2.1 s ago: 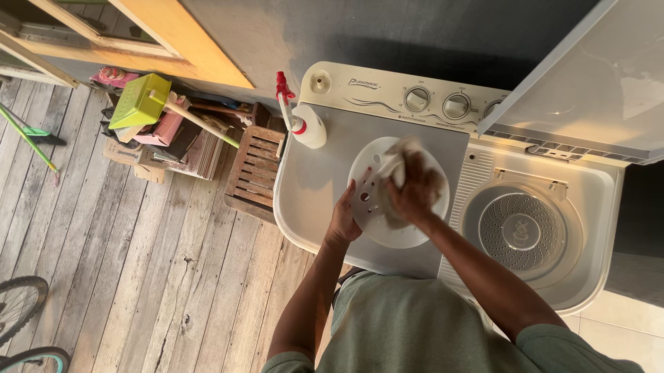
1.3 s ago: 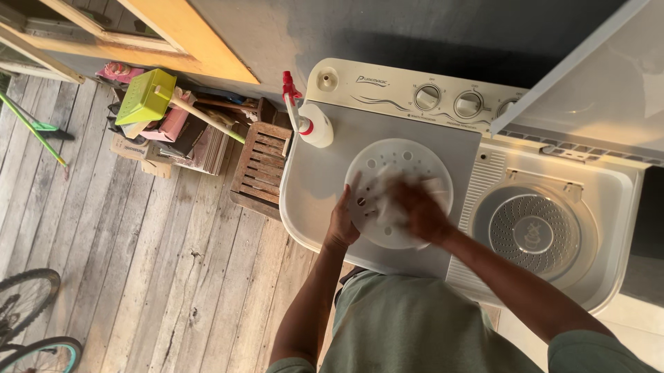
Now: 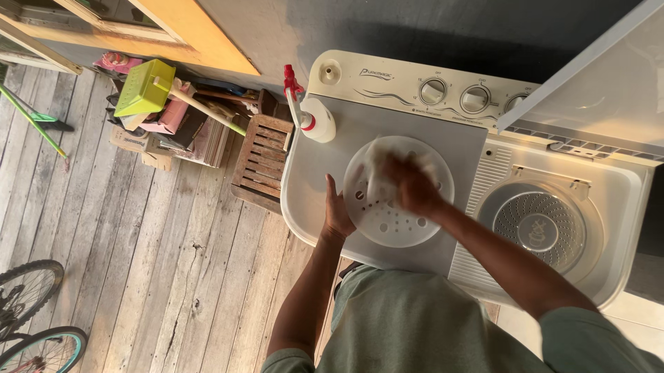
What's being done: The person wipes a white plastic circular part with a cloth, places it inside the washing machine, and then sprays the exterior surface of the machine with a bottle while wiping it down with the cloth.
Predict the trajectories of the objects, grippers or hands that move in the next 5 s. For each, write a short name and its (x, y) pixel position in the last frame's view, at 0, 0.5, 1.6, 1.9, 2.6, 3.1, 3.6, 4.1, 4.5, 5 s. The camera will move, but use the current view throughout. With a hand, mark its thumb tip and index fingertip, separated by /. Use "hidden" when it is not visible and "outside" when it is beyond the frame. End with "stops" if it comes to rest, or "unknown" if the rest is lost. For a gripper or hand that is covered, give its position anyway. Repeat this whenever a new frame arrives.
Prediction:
white perforated plastic disc: (399, 192) (404, 194) (398, 185) (392, 178) (390, 172) (394, 180) (395, 185) (399, 181) (400, 176) (404, 180)
off-white cloth: (392, 170) (388, 157) (392, 208) (373, 210) (422, 188) (389, 152) (396, 139) (365, 164) (363, 176) (380, 158)
left hand: (325, 176)/(366, 169) (328, 177)/(371, 175) (343, 172)/(362, 160) (337, 169)/(356, 153) (337, 174)/(352, 158) (342, 182)/(353, 166) (342, 178)/(365, 170) (346, 174)/(367, 166) (346, 171)/(364, 161) (328, 168)/(372, 161)
right hand: (385, 197)/(368, 170) (383, 186)/(365, 162) (397, 225)/(375, 206) (386, 235)/(368, 206) (414, 204)/(416, 173) (384, 175)/(372, 154) (391, 164)/(384, 136) (375, 186)/(360, 157) (370, 195)/(354, 166) (374, 192)/(365, 158)

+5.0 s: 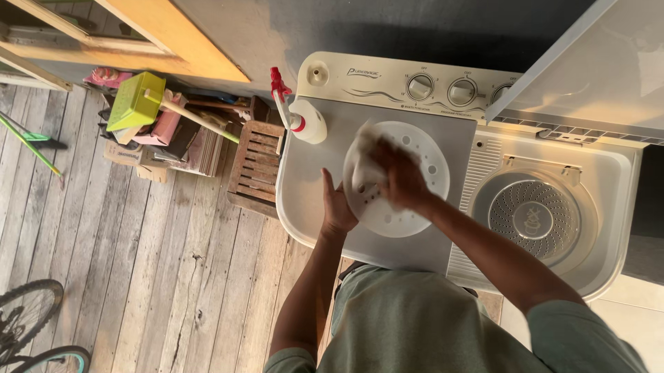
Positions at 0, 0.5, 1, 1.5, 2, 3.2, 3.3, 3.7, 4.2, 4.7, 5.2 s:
off-white cloth: (371, 159) (360, 168) (405, 214) (357, 207) (360, 183) (371, 205) (382, 198) (363, 200) (378, 193) (397, 206) (367, 213)
left hand: (321, 172)/(364, 163) (321, 170)/(363, 160) (335, 173)/(352, 157) (316, 179)/(348, 159) (318, 178)/(356, 163) (330, 171)/(350, 154) (331, 172)/(350, 155) stops
right hand: (367, 193)/(356, 159) (368, 192)/(350, 158) (406, 232)/(385, 212) (360, 231)/(341, 202) (363, 202)/(345, 173) (384, 220)/(364, 195) (388, 218)/(372, 191) (377, 217)/(360, 188) (386, 210)/(367, 184) (399, 222)/(385, 193) (371, 241)/(353, 206)

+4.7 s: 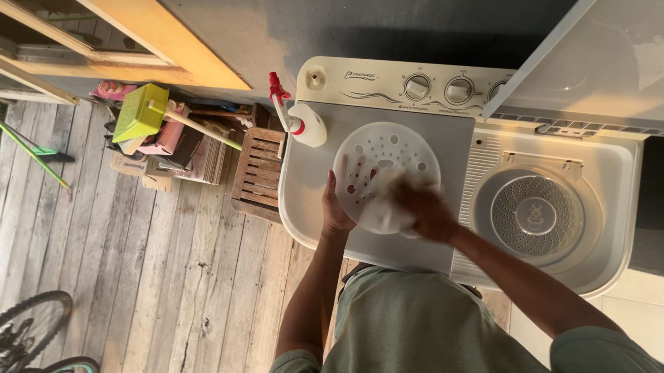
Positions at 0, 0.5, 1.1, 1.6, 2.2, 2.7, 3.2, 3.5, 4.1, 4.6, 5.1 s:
white perforated plastic disc: (387, 177) (385, 177) (389, 181) (388, 175) (389, 167) (393, 164) (415, 197) (411, 197) (422, 219) (410, 185) (425, 213)
off-white cloth: (397, 204) (367, 212) (383, 146) (385, 195) (395, 201) (408, 176) (432, 175) (456, 169) (414, 187) (464, 154) (429, 174)
left hand: (329, 171)/(347, 154) (328, 174)/(344, 156) (334, 175)/(349, 161) (334, 176)/(345, 159) (334, 172)/(352, 153) (351, 174)/(320, 160) (381, 178)/(374, 185) (354, 181)/(363, 195) (400, 193)/(404, 188) (347, 171)/(360, 179) (401, 182)/(399, 184)
right hand: (401, 220)/(385, 192) (373, 240)/(354, 206) (376, 168)/(373, 137) (377, 221)/(376, 184) (395, 235)/(386, 191) (427, 199)/(407, 169) (441, 195)/(430, 166) (454, 181)/(448, 167) (433, 202)/(423, 184) (455, 166)/(450, 154) (439, 191)/(429, 171)

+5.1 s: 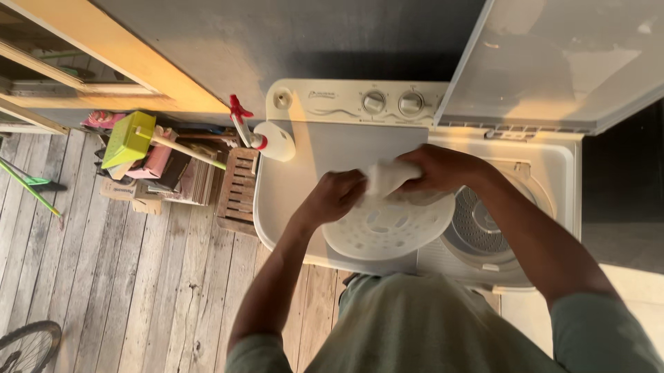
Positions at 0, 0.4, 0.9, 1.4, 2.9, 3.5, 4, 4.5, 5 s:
white perforated plastic disc: (388, 214) (383, 198) (393, 213) (385, 194) (398, 197) (392, 203) (404, 212) (392, 191) (408, 206)
off-white cloth: (391, 178) (404, 156) (412, 168) (408, 151) (435, 162) (411, 162) (422, 171) (420, 152) (431, 161)
left hand: (364, 186)/(363, 189) (332, 174)/(340, 183) (356, 187)/(362, 189) (334, 173)/(343, 178) (345, 188)/(349, 172) (346, 180)/(354, 182) (369, 191)/(375, 184) (346, 172)/(353, 176) (363, 187)/(371, 177)
right hand: (401, 193)/(392, 176) (402, 170)/(399, 157) (408, 181)/(404, 166) (404, 164)/(401, 149) (424, 172)/(422, 158) (406, 177)/(403, 159) (418, 185)/(415, 169) (413, 166)/(411, 148) (423, 176)/(420, 162)

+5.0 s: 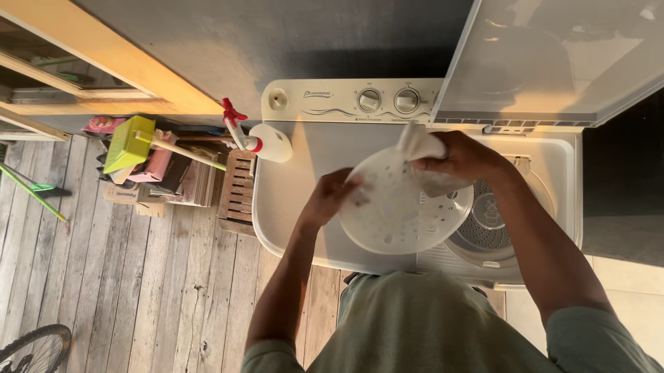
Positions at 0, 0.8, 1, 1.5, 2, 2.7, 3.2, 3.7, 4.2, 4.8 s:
white perforated plastic disc: (404, 200) (394, 179) (404, 202) (393, 191) (410, 208) (385, 173) (397, 204) (397, 197) (392, 180) (394, 171)
off-white cloth: (425, 154) (442, 150) (426, 161) (419, 153) (397, 167) (440, 154) (430, 159) (435, 151) (445, 165) (441, 186)
left hand: (358, 182)/(365, 172) (338, 174)/(345, 162) (372, 179)/(378, 174) (350, 169)/(355, 177) (380, 182)/(384, 181) (324, 175)/(342, 179) (346, 163)/(357, 168) (346, 162)/(360, 173) (334, 175)/(352, 178) (339, 190)/(356, 185)
right hand: (417, 170)/(415, 156) (433, 156)/(432, 150) (421, 177)/(418, 160) (414, 165)/(412, 150) (410, 183)/(406, 163) (437, 152)/(436, 150) (423, 168)/(422, 161) (427, 156)/(428, 155) (443, 162)/(442, 160) (439, 183)/(439, 179)

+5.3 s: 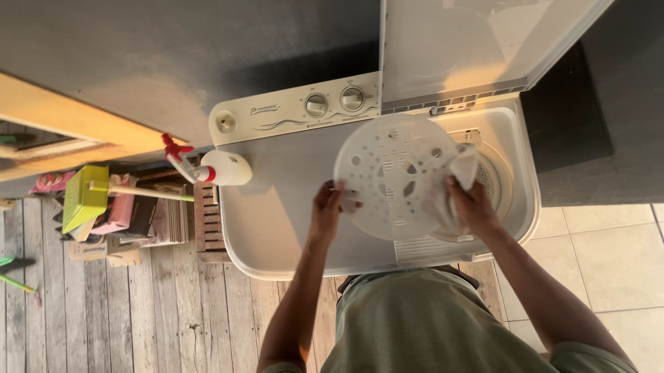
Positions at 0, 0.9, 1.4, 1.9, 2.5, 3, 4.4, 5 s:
white perforated plastic disc: (398, 178) (444, 187) (447, 189) (447, 189) (447, 189) hidden hidden hidden
off-white cloth: (454, 183) (545, 177) (526, 178) (533, 189) (589, 201) (597, 237) (457, 216) (488, 216)
grey washing machine lid: (472, 44) (472, 44) (472, 44) (472, 16) (486, 126) (449, 182) (436, 169) (436, 169)
white spray bottle with red trigger: (218, 169) (218, 169) (218, 169) (218, 169) (218, 169) (218, 169) (205, 164) (265, 203)
left hand: (341, 183)/(346, 181) (401, 196)/(403, 194) (422, 195)/(402, 180) outside (512, 139)/(499, 134) (454, 265)/(459, 239) (198, 147)/(182, 135) (285, 177)/(278, 168)
right hand: (449, 181)/(449, 190) (559, 172)/(554, 170) (540, 174)/(526, 172) (593, 175)/(539, 164) (663, 188)/(611, 171) outside/(649, 218) (513, 206)/(487, 186) (551, 210)/(522, 193)

